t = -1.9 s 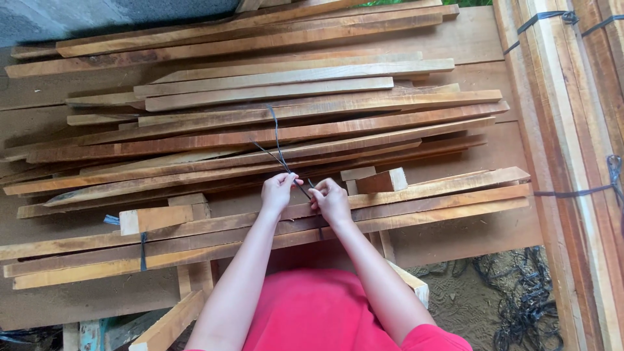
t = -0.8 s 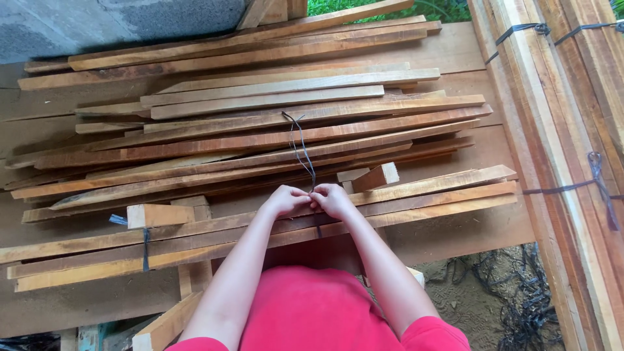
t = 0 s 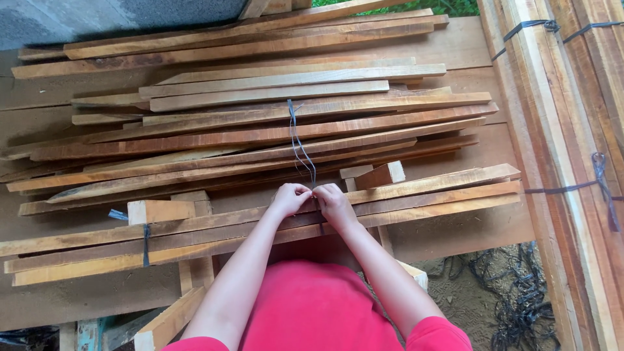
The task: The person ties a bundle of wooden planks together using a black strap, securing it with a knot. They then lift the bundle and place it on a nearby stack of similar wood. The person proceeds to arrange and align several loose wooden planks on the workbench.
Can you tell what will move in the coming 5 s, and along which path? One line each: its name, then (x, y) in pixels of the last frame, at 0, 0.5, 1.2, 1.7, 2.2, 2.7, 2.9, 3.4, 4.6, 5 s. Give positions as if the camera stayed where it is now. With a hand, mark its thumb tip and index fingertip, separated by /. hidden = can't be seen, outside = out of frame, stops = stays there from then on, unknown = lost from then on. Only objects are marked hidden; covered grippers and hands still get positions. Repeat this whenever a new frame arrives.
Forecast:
black strap: (313, 187) (313, 188) (315, 191) (310, 188) (311, 195) (313, 194) (312, 193) (311, 195) (309, 206) (305, 201)
left hand: (309, 195)/(311, 194) (310, 195)/(312, 194) (309, 195)/(311, 194) (308, 196)/(310, 195) (300, 189)/(303, 191) (302, 182)/(304, 184) (305, 179)/(304, 181) (303, 179)/(305, 183) (299, 174)/(300, 178) (261, 208)/(247, 194)
right hand: (319, 194)/(313, 194) (320, 193)/(317, 194) (318, 200)/(317, 199) (316, 194)/(311, 192) (318, 208)/(314, 209) (316, 207)/(323, 205) (314, 205)/(318, 206) (311, 207)/(314, 208) (314, 229)/(315, 212) (300, 197)/(303, 189)

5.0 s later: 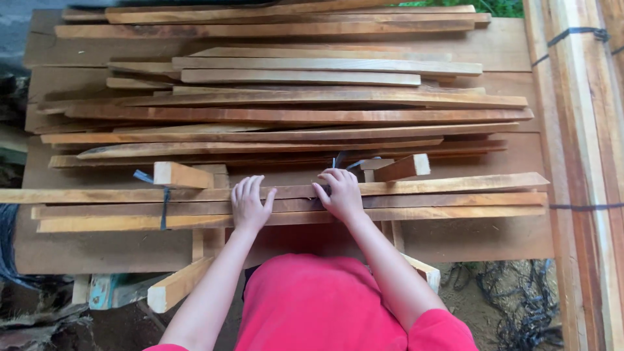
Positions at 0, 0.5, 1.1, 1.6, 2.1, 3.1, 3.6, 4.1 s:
bundle of wooden planks: (288, 205) (265, 207) (263, 208) (261, 226) (262, 248) (271, 241) (270, 240) (258, 246)
black strap: (320, 199) (320, 199) (320, 199) (329, 222) (348, 261) (342, 253) (342, 249) (348, 259)
left hand: (274, 191)/(263, 176) (267, 205)/(257, 186) (257, 206)/(257, 187) (261, 238)/(257, 218) (260, 257)/(258, 222) (268, 252)/(257, 223) stops
right hand: (314, 185)/(319, 177) (269, 186)/(280, 177) (264, 215)/(281, 198) (271, 236)/(282, 202) (283, 259)/(283, 223) (282, 255)/(285, 222) (285, 254)/(289, 219) (272, 257)/(282, 225)

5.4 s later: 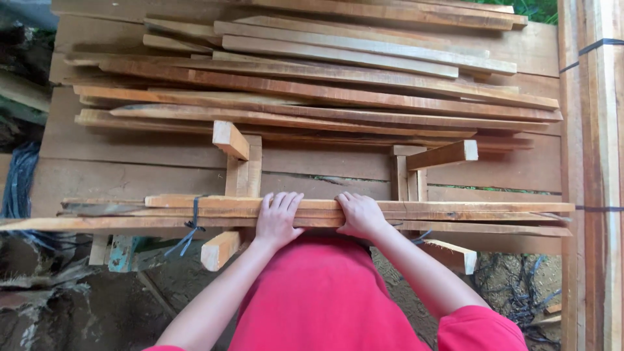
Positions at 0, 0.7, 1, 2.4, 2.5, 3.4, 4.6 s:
bundle of wooden planks: (312, 214) (297, 216) (299, 218) (300, 214) (299, 213) (308, 195) (297, 182)
black strap: (417, 238) (359, 223) (360, 226) (365, 226) (365, 224) (359, 207) (350, 196)
left hand: (301, 228)/(301, 195) (292, 199)/(301, 212) (286, 199)/(299, 221) (295, 214)/(304, 219) (296, 210)/(304, 218) (296, 194)/(295, 204) (327, 213)/(321, 218)
right hand: (339, 232)/(342, 202) (295, 193)/(314, 202) (298, 199)/(314, 206) (303, 193)/(313, 203) (303, 192)/(314, 202) (315, 184)/(329, 185) (329, 174)/(339, 157)

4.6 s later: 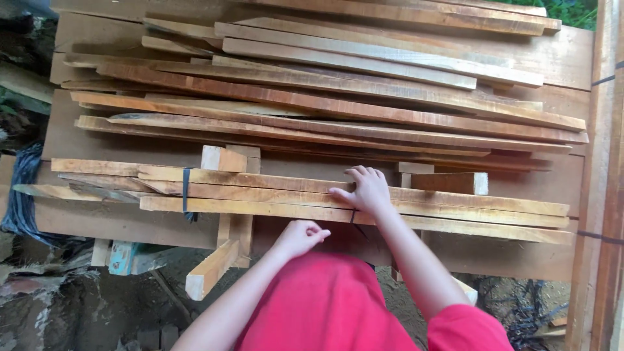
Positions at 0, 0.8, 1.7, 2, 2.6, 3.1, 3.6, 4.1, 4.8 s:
bundle of wooden planks: (300, 198) (305, 203) (301, 200) (300, 200) (293, 231) (294, 232) (290, 234) (294, 227) (298, 226)
black strap: (354, 216) (357, 213) (354, 210) (353, 214) (364, 221) (373, 227) (372, 228) (357, 218) (358, 229)
left hand: (328, 233)/(323, 237) (319, 227)/(323, 181) (301, 204)/(300, 217) (299, 203)/(297, 215) (291, 233)/(288, 237) (289, 234)/(293, 233) (289, 222)/(295, 226) (293, 219)/(298, 224) (288, 221)/(295, 226)
right hand: (334, 192)/(346, 173) (341, 231)/(355, 181) (315, 196)/(328, 191) (316, 204)/(330, 187) (321, 251)/(333, 219) (325, 255)/(332, 223) (324, 260)/(328, 222) (331, 250)/(332, 216) (369, 255)/(370, 221)

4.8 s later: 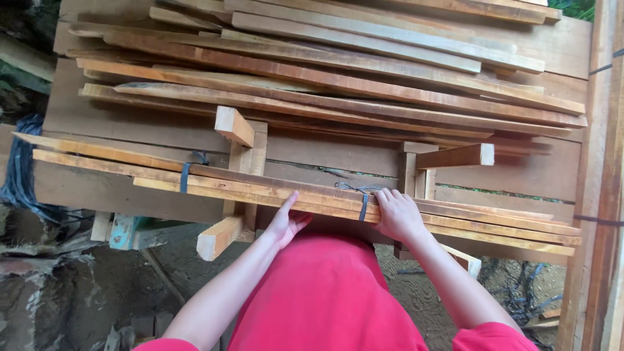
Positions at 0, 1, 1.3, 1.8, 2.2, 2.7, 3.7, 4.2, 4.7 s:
bundle of wooden planks: (304, 197) (295, 194) (281, 191) (267, 190) (259, 192) (258, 186) (290, 197) (291, 188) (323, 216)
black strap: (364, 200) (358, 186) (350, 181) (349, 175) hidden hidden (352, 197) (351, 185) (416, 226)
left hand: (295, 189)/(301, 198) (260, 167)/(256, 187) (254, 162)/(252, 185) (217, 179)/(218, 205) (197, 186)/(211, 195) (194, 176)/(211, 184) (238, 169)/(239, 196) (241, 179)/(243, 190) (239, 207)/(252, 211)
right hand: (375, 228)/(376, 193) (296, 219)/(299, 178) (284, 208)/(281, 176) (233, 175)/(246, 171) (198, 175)/(217, 180) (197, 167)/(216, 174) (333, 178)/(338, 187) (333, 171)/(350, 181) (401, 218)/(424, 218)

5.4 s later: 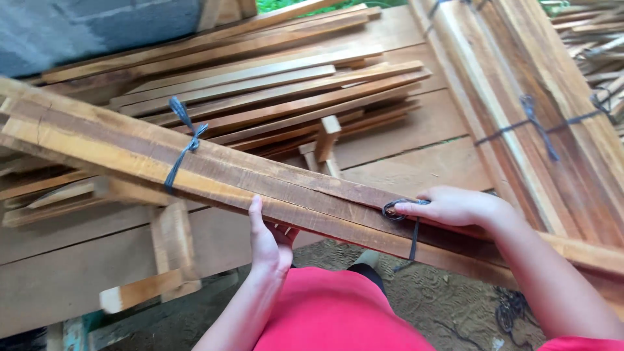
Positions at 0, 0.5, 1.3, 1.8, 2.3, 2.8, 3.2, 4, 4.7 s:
bundle of wooden planks: (322, 205) (442, 180) (487, 87) (482, 65) (474, 72) (463, 81) (472, 81) (485, 77) (478, 75)
black strap: (411, 220) (512, 229) (507, 133) (497, 109) (489, 105) (478, 113) (484, 113) (499, 109) (494, 106)
left hand: (256, 196)/(269, 202) (400, 145)/(394, 155) (466, 33)/(442, 54) (472, 10)/(451, 36) (469, 46)/(430, 44) (456, 46)/(429, 45) (455, 58)/(428, 60) (474, 58)/(446, 68) (473, 67)/(445, 77)
right hand: (396, 210)/(423, 224) (505, 212)/(510, 238) (528, 118)/(513, 149) (515, 94)/(505, 125) (484, 143)/(520, 125) (486, 144)/(493, 141) (497, 137)/(503, 139) (483, 158)/(520, 135) (481, 158)/(514, 134)

